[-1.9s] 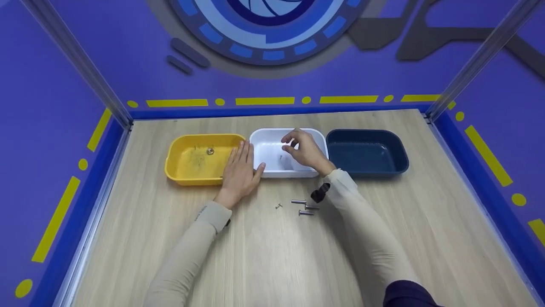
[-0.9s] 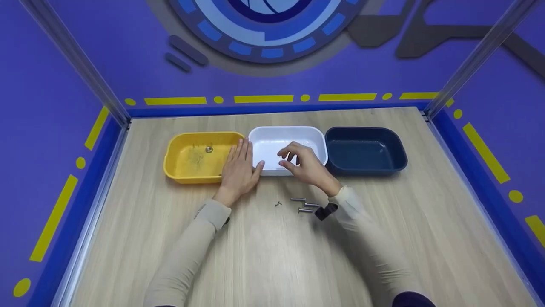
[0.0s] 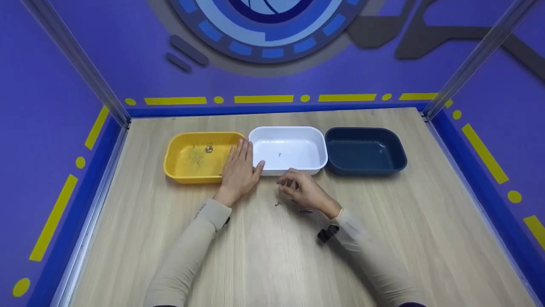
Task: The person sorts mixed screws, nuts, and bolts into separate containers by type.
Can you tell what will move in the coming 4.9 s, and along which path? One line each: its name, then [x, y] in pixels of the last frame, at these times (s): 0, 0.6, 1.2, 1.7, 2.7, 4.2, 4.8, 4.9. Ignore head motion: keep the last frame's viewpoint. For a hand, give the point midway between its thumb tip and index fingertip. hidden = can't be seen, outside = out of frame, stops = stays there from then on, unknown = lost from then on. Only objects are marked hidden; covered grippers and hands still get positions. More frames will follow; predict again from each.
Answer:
small silver screw: [279, 202] [279, 201] [279, 202] [279, 202] [280, 200] [284, 167] [287, 155] [287, 154]
right hand: [282, 189] [281, 203] [281, 206] [281, 206] [283, 202] [287, 170] [290, 158] [291, 157]

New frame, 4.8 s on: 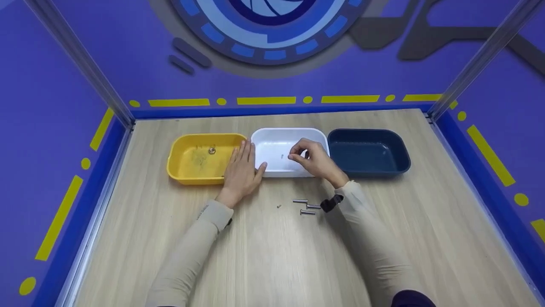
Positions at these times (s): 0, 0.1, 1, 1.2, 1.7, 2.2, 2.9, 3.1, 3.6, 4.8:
small silver screw: [289, 157] [288, 156] [288, 154] [288, 152] [289, 147] [289, 143] [289, 156] stops
right hand: [292, 160] [292, 159] [292, 156] [292, 154] [293, 150] [293, 146] [294, 148] [293, 150] [288, 160] [280, 196]

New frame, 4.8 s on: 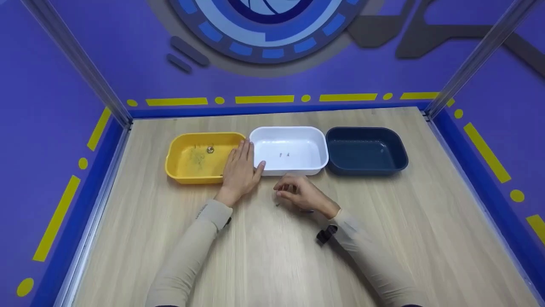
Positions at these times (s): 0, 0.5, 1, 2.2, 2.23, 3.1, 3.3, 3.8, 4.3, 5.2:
small silver screw: [277, 205] [276, 204] [276, 205] [275, 199] [275, 198] [273, 183] [273, 178] [274, 165] [276, 153] [281, 140]
right hand: [279, 195] [279, 205] [278, 208] [278, 200] [278, 199] [276, 187] [277, 182] [278, 168] [279, 156] [283, 143]

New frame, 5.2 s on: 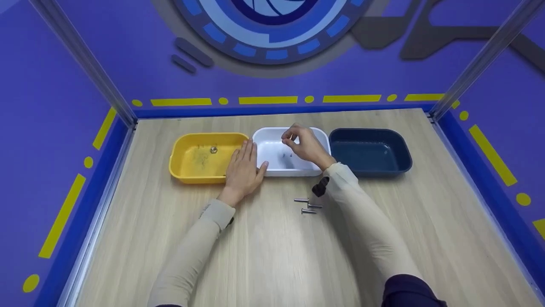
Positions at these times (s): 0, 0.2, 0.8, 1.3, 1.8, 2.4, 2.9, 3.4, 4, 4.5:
small silver screw: [284, 141] [285, 139] [280, 155] stops
right hand: [286, 144] [287, 142] [289, 142] [291, 141] [300, 142] [323, 140] [348, 138] [369, 146] [390, 158] [397, 159]

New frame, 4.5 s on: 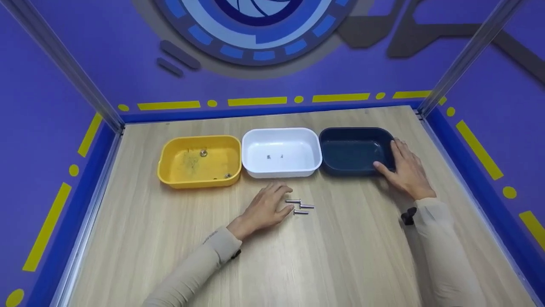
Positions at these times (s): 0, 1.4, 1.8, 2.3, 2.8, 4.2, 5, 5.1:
long silver bolt: [293, 201] [294, 203] [294, 202] [294, 198] [306, 190] [351, 146] [351, 139] [351, 139]
left hand: [296, 201] [297, 205] [297, 205] [298, 201] [308, 193] [352, 150] [352, 144] [352, 143]

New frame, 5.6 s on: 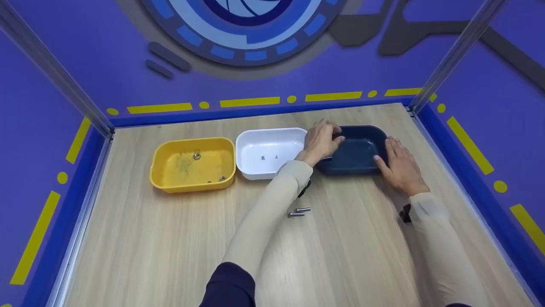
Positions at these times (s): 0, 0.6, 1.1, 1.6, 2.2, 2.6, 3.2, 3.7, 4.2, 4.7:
left hand: [344, 138] [345, 143] [342, 153] [331, 163] [319, 180] [311, 194] [302, 208] [298, 217] stops

